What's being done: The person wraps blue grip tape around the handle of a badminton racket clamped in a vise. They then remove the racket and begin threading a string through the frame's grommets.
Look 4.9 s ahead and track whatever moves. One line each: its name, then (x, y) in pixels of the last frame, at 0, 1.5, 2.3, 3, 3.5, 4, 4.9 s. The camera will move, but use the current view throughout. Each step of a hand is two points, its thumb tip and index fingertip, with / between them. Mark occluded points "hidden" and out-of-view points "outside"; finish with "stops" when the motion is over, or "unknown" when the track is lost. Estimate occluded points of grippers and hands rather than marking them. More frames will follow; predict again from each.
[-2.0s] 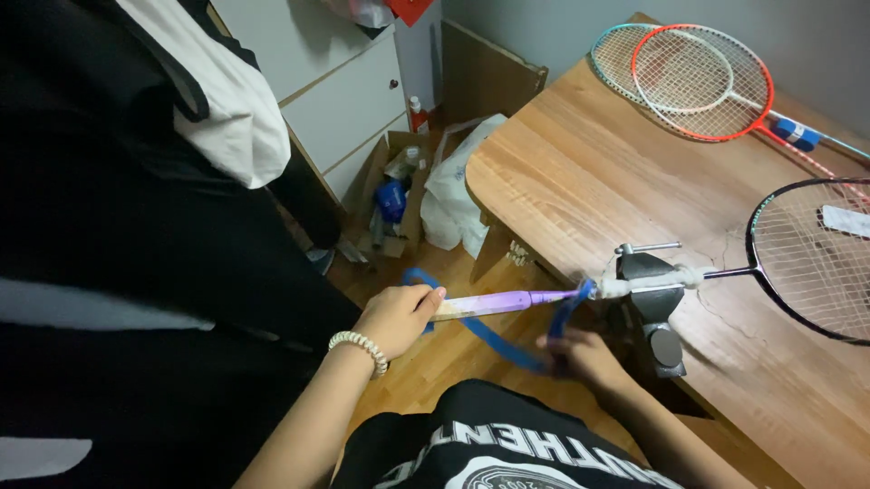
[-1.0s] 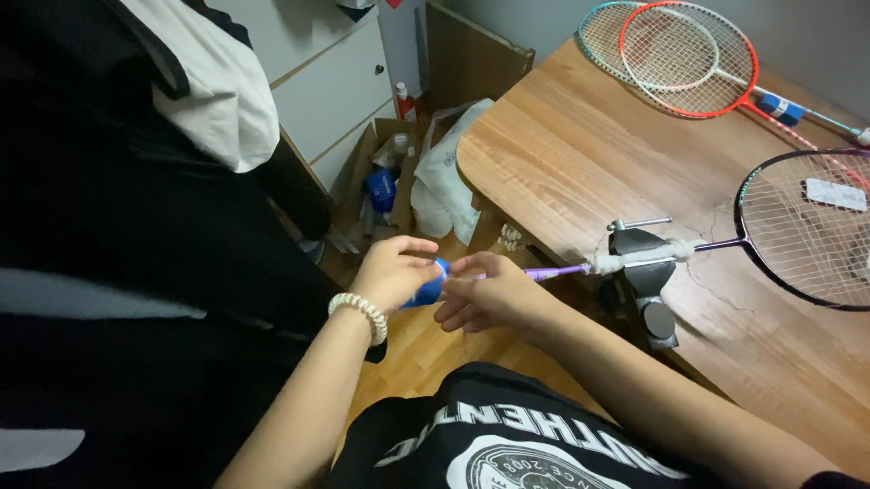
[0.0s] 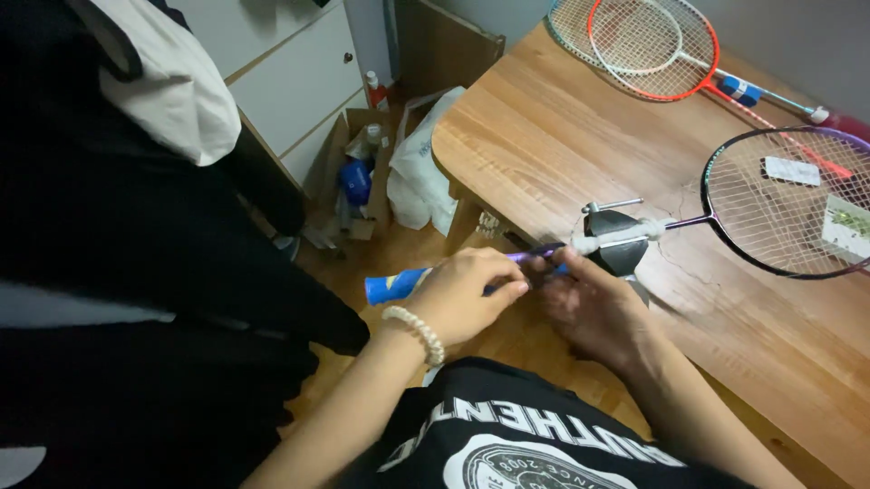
blue grip tape: (405, 283) (537, 299) (521, 289) (410, 323) (432, 295) (414, 298) (432, 347)
left hand: (522, 288)/(513, 281) (550, 339)/(553, 350) (528, 317)/(539, 329) (443, 389)/(449, 371) (351, 287)/(355, 291) (412, 260)/(410, 238) (399, 374)/(397, 353)
right hand: (575, 254)/(560, 263) (560, 335)/(530, 314) (547, 324)/(525, 314) (577, 280)/(558, 290) (532, 352)/(529, 345) (499, 339)/(497, 336) (575, 246)/(561, 254)

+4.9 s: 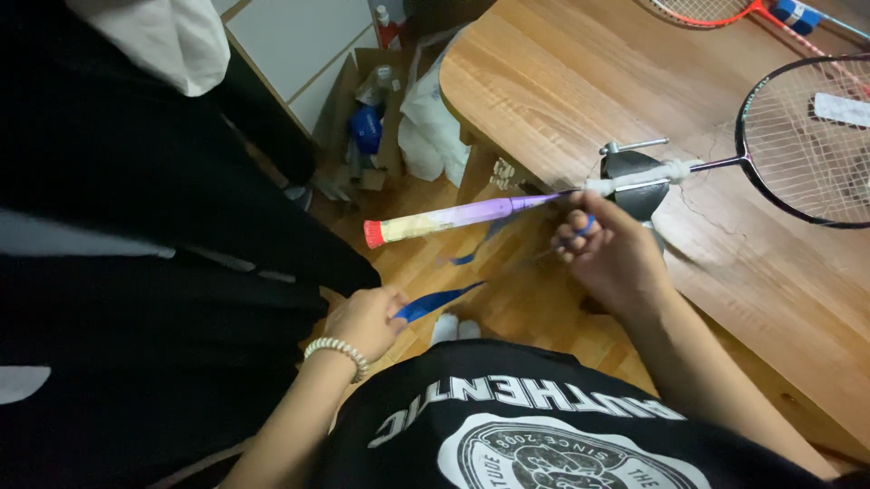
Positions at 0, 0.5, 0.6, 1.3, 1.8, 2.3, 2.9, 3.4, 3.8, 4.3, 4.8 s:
blue grip tape: (438, 300) (564, 287) (581, 306) (772, 399) (830, 422) (820, 286) (769, 307) outside outside outside outside
left hand: (403, 325)/(402, 305) (292, 375)/(284, 373) (282, 373)/(277, 374) (523, 347)/(513, 353) outside outside (711, 251)/(692, 247) outside outside outside outside
right hand: (593, 196)/(577, 205) (856, 198)/(848, 221) outside outside outside outside outside outside outside outside outside

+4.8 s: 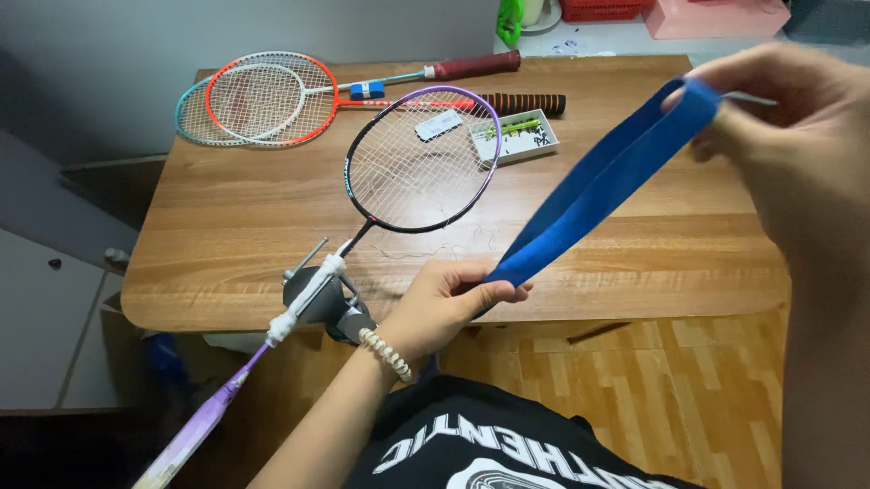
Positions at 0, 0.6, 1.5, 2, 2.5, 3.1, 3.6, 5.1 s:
blue grip tape: (598, 183) (508, 249) (363, 220) (356, 18) (334, 84) stops
purple and black badminton racket: (352, 242) (352, 242) (352, 242) (352, 242) (346, 212) (351, 233) (362, 261) (359, 256)
thin white racket string: hidden hidden hidden hidden hidden (402, 277) (454, 353) (433, 400)
left hand: (511, 288)/(523, 295) (495, 287)/(516, 279) (245, 129)/(228, 118) (240, 23)/(241, 31) (350, 182)/(343, 178) (398, 263)/(392, 259) (453, 319)/(467, 341) (408, 326)/(412, 350)
right hand: (674, 106)/(672, 96) (631, 168)/(633, 142) (407, 245)/(403, 268) outside (468, 106)/(463, 127) (521, 179)/(508, 205) (533, 277)/(518, 306) (561, 477)/(560, 456)

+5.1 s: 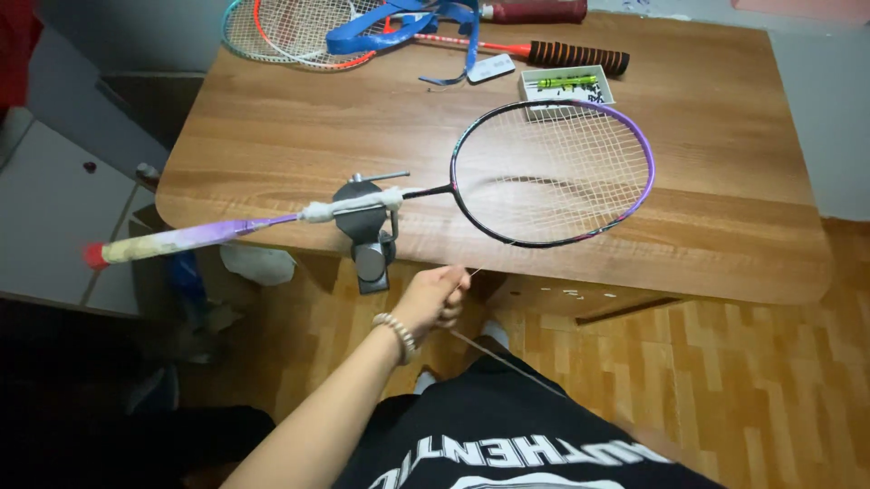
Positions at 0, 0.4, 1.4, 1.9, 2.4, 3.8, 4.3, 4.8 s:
thin white racket string: (473, 342) (424, 289) (479, 110) (478, 111) (456, 126) (460, 90) (482, 98) (436, 68)
left hand: (461, 268)/(462, 290) (398, 300)/(392, 329) (424, 320)/(417, 346) (441, 322)/(423, 318) (455, 122)/(441, 120) (454, 61)/(454, 74) (483, 111)/(477, 115) (396, 6)/(406, 13)

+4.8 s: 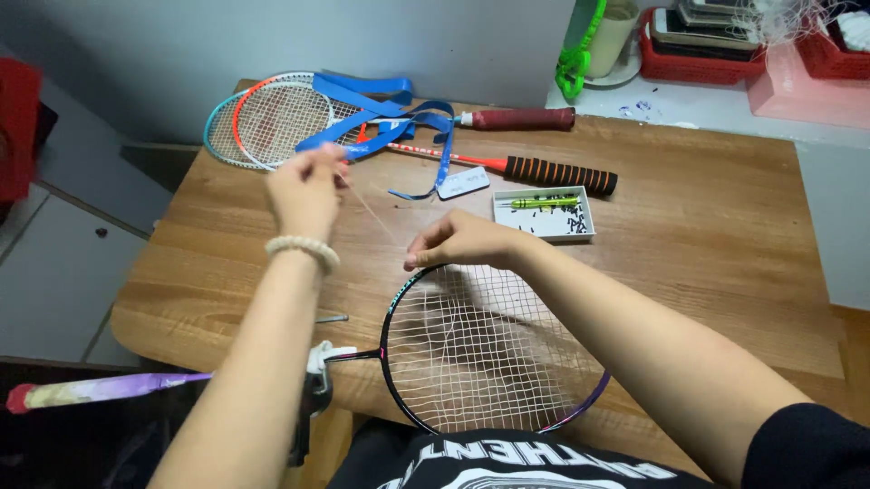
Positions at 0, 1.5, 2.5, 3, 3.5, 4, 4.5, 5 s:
thin white racket string: (374, 217) (398, 228) (384, 231) (400, 222) (348, 237) (421, 204) (371, 227) (418, 183)
left hand: (331, 155)/(345, 158) (371, 201)/(367, 190) (332, 167)/(339, 168) (382, 211)/(393, 213) (311, 156)/(318, 145) (395, 211)/(408, 213) (305, 184)/(315, 176) (417, 224)/(436, 235)
right hand: (409, 255)/(409, 260) (429, 227)/(431, 244) (410, 203)/(403, 203) (406, 186)/(401, 161) (403, 197)/(401, 216) (442, 126)/(435, 135) (411, 193)/(417, 220) (433, 111)/(418, 134)

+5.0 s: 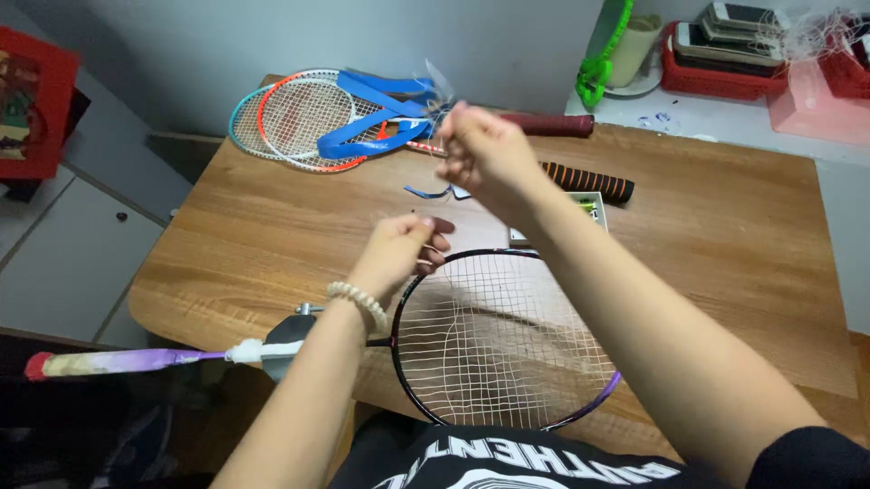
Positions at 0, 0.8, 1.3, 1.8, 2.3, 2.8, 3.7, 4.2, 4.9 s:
purple and black badminton racket: (372, 342) (369, 337) (362, 337) (367, 343) (363, 339) (364, 333) (353, 343) stops
thin white racket string: (435, 183) (393, 225) (393, 225) (393, 225) (393, 225) (388, 226) (387, 225) (477, 431) (467, 426)
left hand: (433, 223)/(451, 236) (418, 276)/(415, 269) (419, 282)/(431, 255) (423, 285)/(434, 259) (420, 283)/(433, 254) (417, 282)/(431, 255) (383, 334)/(409, 321) (397, 468)/(423, 470) outside
right hand: (459, 112)/(443, 133) (416, 276)/(407, 273) (458, 421)/(466, 456) (460, 428)/(436, 440) (431, 425)/(427, 436) (445, 422)/(431, 435) (459, 440)/(456, 445) (439, 482)/(433, 483) outside

